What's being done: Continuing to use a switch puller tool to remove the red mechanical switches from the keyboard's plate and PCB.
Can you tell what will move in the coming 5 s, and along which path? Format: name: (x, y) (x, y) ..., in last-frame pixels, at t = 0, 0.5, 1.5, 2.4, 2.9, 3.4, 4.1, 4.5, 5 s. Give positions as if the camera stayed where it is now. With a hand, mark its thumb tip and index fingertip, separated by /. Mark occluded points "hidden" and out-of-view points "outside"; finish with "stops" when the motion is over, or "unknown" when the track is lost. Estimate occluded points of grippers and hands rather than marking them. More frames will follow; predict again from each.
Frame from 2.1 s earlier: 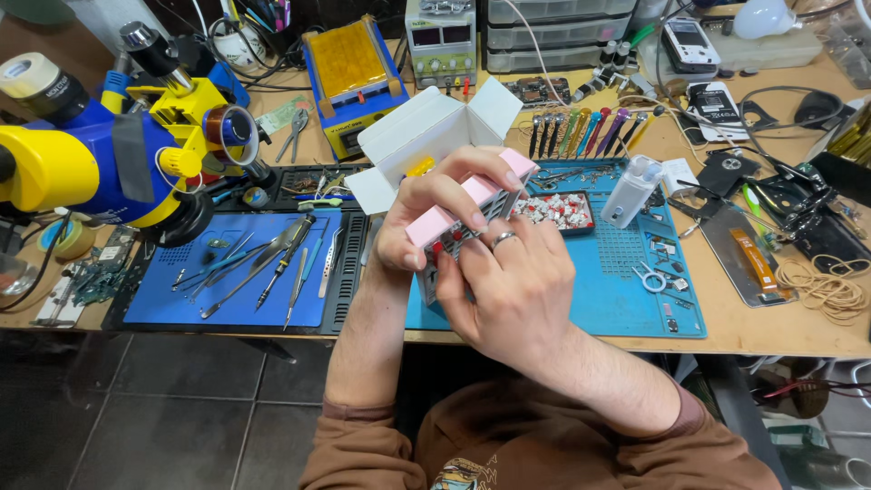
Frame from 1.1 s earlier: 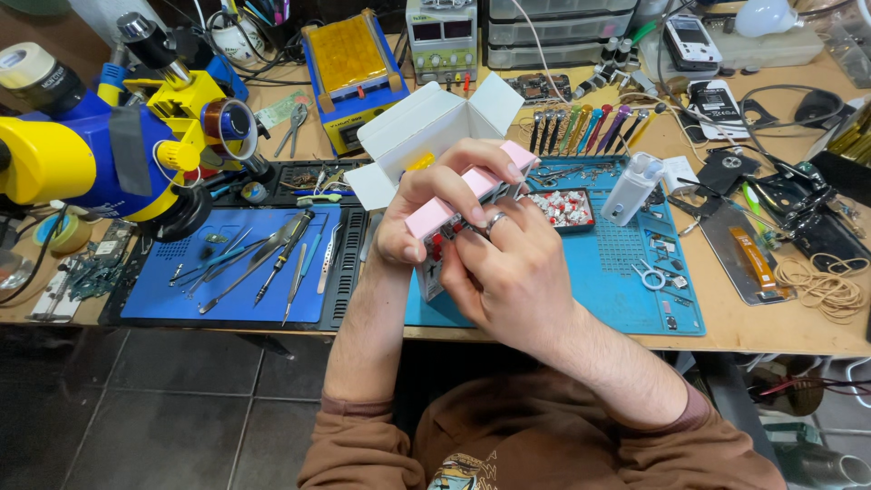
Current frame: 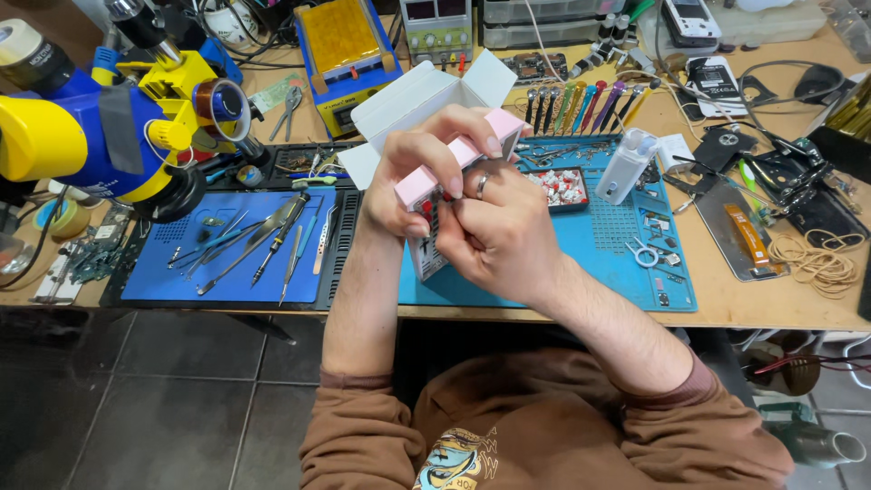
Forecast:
pink mechanical keyboard: (452, 177) (454, 175) (405, 174) (408, 178) (408, 177) (405, 176) (414, 166) (421, 180) (427, 187)
red and white key switch: hidden hidden (522, 217) (504, 175) hidden hidden hidden hidden hidden
red and white key switch: hidden hidden (375, 185) (387, 208) (390, 211) (386, 209) (394, 212) (399, 238) (407, 246)
red and white key switch: hidden hidden (365, 167) (377, 195) (380, 197) (378, 195) (386, 200) (391, 230) (399, 242)
left hand: (423, 254)/(458, 208) (430, 232)/(458, 199) (372, 163)/(371, 135) (365, 200)/(393, 154) (368, 201)/(399, 156) (368, 198)/(394, 155) (351, 196)/(401, 169) (359, 241)/(404, 207) (360, 254)/(417, 228)
right hand: (441, 208)/(469, 238) (444, 210)/(464, 230) (521, 240)/(573, 278) (508, 193)/(531, 202) (500, 197)/(519, 202) (503, 196)/(516, 195) (409, 253)/(448, 261) (395, 269)/(432, 278) (403, 280)/(429, 281)

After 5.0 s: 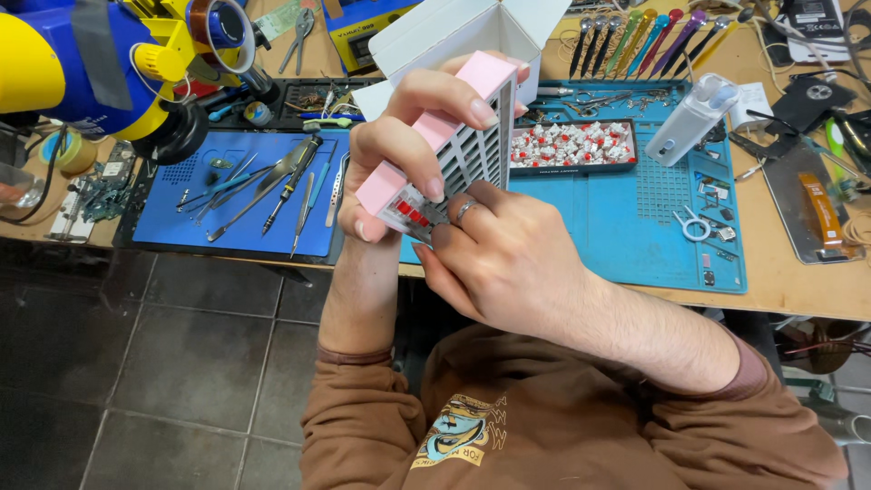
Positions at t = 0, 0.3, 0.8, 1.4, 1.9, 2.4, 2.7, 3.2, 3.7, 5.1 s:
pink mechanical keyboard: (452, 150) (457, 148) (460, 145) (470, 143) (477, 144) (480, 143) (473, 142) (478, 151) (455, 159) (457, 162)
red and white key switch: (425, 222) (428, 223) (436, 222) (440, 222) (447, 226) (451, 223) (446, 224) (449, 230) (433, 232) (439, 232)
red and white key switch: (415, 216) (419, 216) (428, 217) (433, 217) (440, 222) (444, 219) (440, 220) (442, 228) (422, 231) (428, 233)
left hand: (367, 230)/(437, 200) (372, 233)/(443, 197) (392, 235)/(452, 198) (418, 239)/(467, 199) (413, 247)/(471, 209) (422, 245)/(475, 211) (409, 243)/(464, 208) (399, 263)/(466, 218) (368, 263)/(435, 218) (373, 272)/(444, 228)
right hand: (418, 251)/(448, 254) (419, 251)/(455, 258) (425, 249)/(461, 262) (433, 253)/(470, 267) (434, 257)/(472, 269) (435, 254)/(473, 265) (426, 253)/(469, 264) (438, 278)/(477, 271) (424, 287)/(458, 271) (421, 283)/(452, 274)

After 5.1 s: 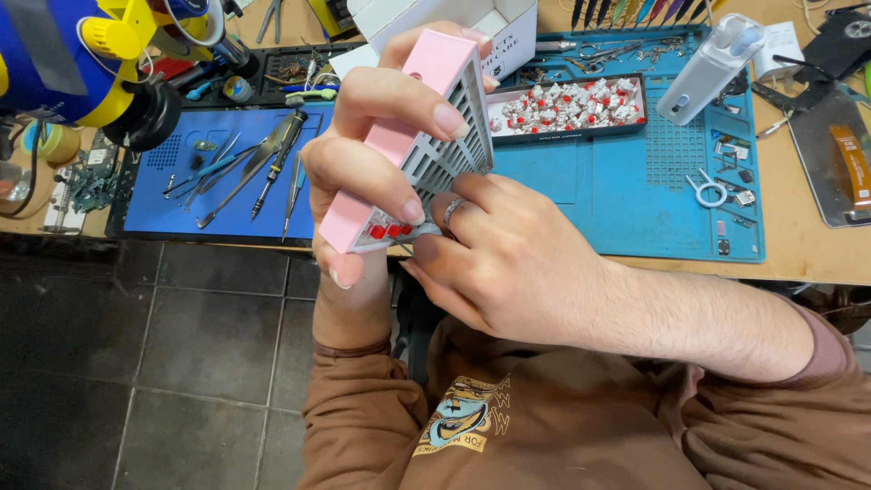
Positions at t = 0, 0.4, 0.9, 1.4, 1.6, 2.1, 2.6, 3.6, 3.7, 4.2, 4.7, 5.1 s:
pink mechanical keyboard: (422, 146) (416, 145) (420, 144) (421, 151) (422, 152) (417, 153) (421, 152) (423, 147) (424, 147) (434, 145) (443, 161) (447, 164)
red and white key switch: (406, 229) (402, 229) (406, 229) (409, 234) (409, 236) (408, 237) (407, 237) (413, 232) (414, 233) (422, 232) stops
red and white key switch: (393, 230) (390, 230) (394, 231) (396, 237) (398, 238) (394, 240) (398, 238) (404, 235) (404, 235) (413, 235) (418, 245) (419, 246)
left hand: (330, 280)/(413, 222) (320, 276)/(406, 218) (326, 279)/(413, 219) (330, 289)/(413, 229) (336, 289)/(416, 229) (329, 291)/(410, 232) (334, 290)/(418, 234) (344, 286)/(429, 225) (345, 286)/(430, 226) (357, 285)/(438, 223) (385, 316)/(443, 242) (403, 289)/(448, 248)
right hand: (405, 274)/(438, 263) (404, 274)/(434, 260) (408, 273)/(437, 261) (413, 276)/(439, 262) (413, 276)/(440, 267) (408, 274)/(444, 266) (409, 279)/(442, 266) (410, 271)/(448, 265) (411, 275)/(448, 269) (413, 268)/(446, 265) (422, 272)/(450, 265) (428, 271)/(457, 267)

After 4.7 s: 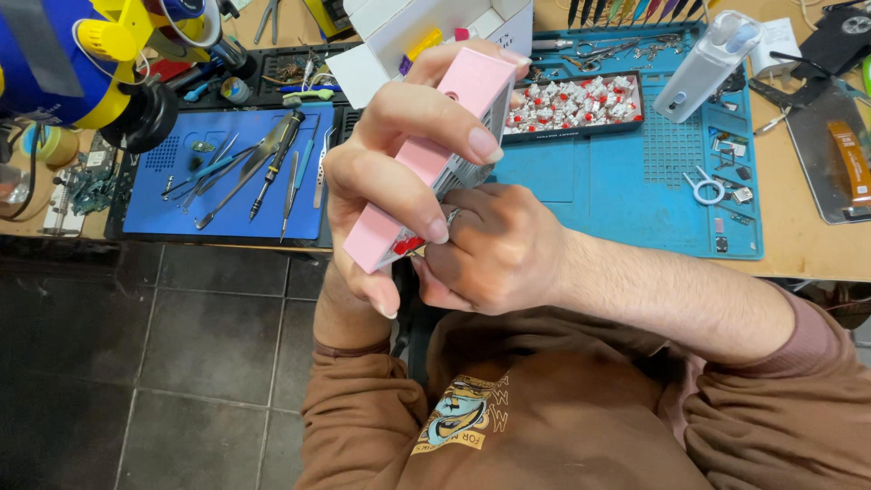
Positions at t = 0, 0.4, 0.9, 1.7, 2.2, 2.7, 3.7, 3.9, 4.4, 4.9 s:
pink mechanical keyboard: (435, 159) (440, 162) (444, 154) (440, 133) (454, 144) (462, 154) (420, 159) (408, 131) (354, 131) (360, 131)
metal switch puller: (418, 253) (419, 254) (421, 246) (419, 235) (427, 241) (435, 247) hidden hidden hidden hidden
red and white key switch: (417, 232) (418, 233) (419, 234) (420, 219) hidden hidden (477, 207) (496, 181) hidden hidden
red and white key switch: (411, 244) (412, 245) (410, 233) (411, 219) (428, 232) (434, 236) (372, 196) (361, 189) (328, 195) (340, 209)
left hand: (378, 315)/(436, 241) (396, 288)/(441, 246) (391, 264)/(438, 237) (401, 244)/(447, 208) (418, 260)/(462, 228) (428, 272)/(468, 237) (340, 244)/(386, 232) (341, 200)/(369, 155) (315, 208)/(337, 156) (309, 239)/(359, 172)
right hand: (418, 270)/(446, 264) (424, 269)/(453, 265) (421, 262)/(454, 259) (413, 254)/(460, 257) (425, 253)/(456, 252) (435, 264)/(463, 261) (479, 240)/(506, 245) (504, 212)/(563, 225) (519, 111)/(552, 120) (402, 258)/(442, 251)

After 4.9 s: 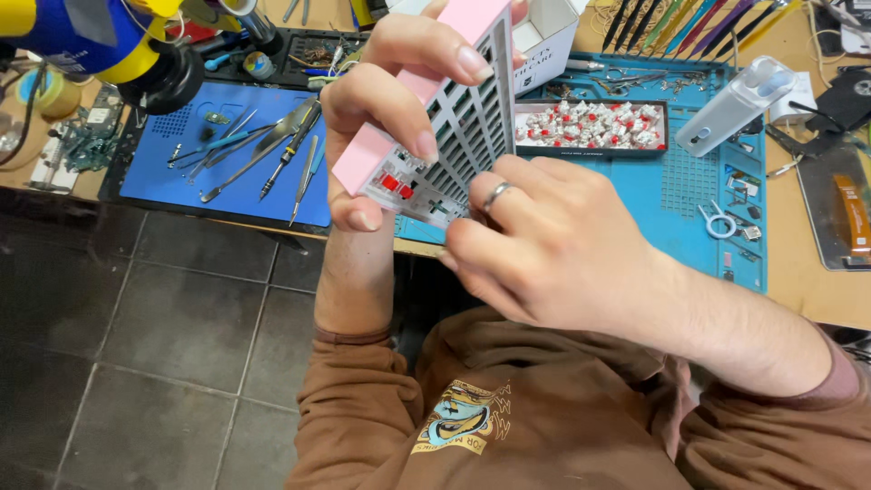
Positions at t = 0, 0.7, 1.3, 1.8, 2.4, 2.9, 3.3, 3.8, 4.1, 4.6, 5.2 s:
pink mechanical keyboard: (438, 116) (468, 123) (481, 129) (482, 135) (487, 137) (496, 132) (501, 136) (512, 128) (530, 135) (550, 123) (446, 117)
metal switch puller: hidden (429, 237) (436, 239) (437, 245) (438, 244) (442, 245) (447, 244) hidden hidden hidden hidden
red and white key switch: (404, 192) (430, 212) (446, 216) (453, 223) (455, 223) (465, 223) (469, 227) hidden hidden hidden (558, 96)
left hand: (370, 218)/(427, 157) (341, 271)/(466, 196) (365, 271)/(486, 204) (387, 280)/(494, 216) (390, 279)/(498, 216) (409, 277)/(511, 216) (422, 289)/(512, 220) (483, 245)/(507, 212) (501, 248)/(531, 219) (521, 238)/(549, 205) (408, 180)/(441, 134)
right hand: (440, 252)/(481, 249) (423, 256)/(473, 255) (434, 261)/(471, 258) (439, 266)/(474, 263) (434, 262)/(479, 267) (441, 265)/(480, 268) (449, 255)/(489, 271) (466, 259)/(489, 258) (486, 251)/(510, 253) (494, 257)/(516, 258) (559, 117)/(584, 143)

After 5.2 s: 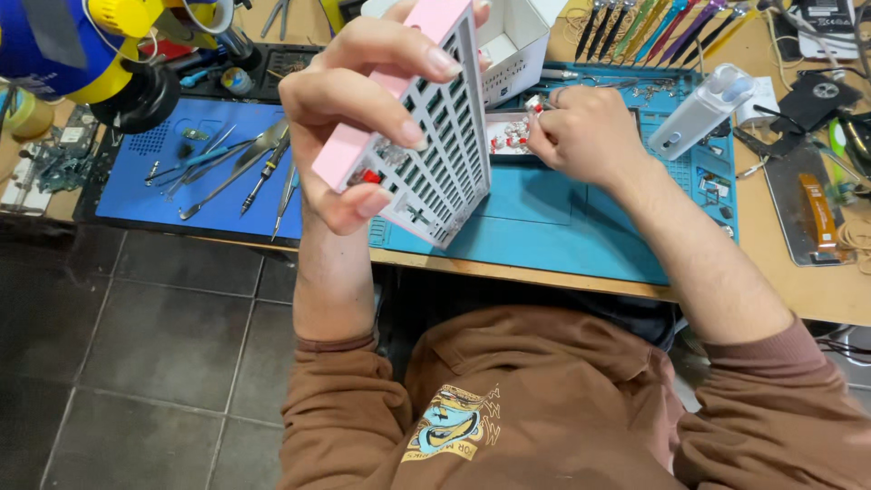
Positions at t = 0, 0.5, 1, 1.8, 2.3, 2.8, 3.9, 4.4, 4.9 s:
pink mechanical keyboard: (419, 133) (407, 140) (436, 137) (438, 148) (449, 151) (453, 155) (469, 158) (460, 163) (457, 175)
metal switch puller: hidden hidden hidden (405, 261) (412, 263) (412, 267) (418, 265) (428, 275) (420, 284)
left hand: (384, 197)/(415, 150) (354, 242)/(421, 159) (310, 243)/(434, 189) (339, 261)/(466, 212) (350, 273)/(478, 219) (352, 278)/(478, 229) (392, 292)/(501, 234) (369, 294)/(481, 238) (366, 301)/(483, 251)
right hand: (536, 125)/(562, 150) (545, 113)/(571, 136) (400, 270)/(469, 270) (408, 278)/(460, 277) (416, 279)/(476, 286) (418, 283)/(478, 292) (424, 288)/(474, 290) (437, 302)/(454, 280) (424, 305)/(486, 304)

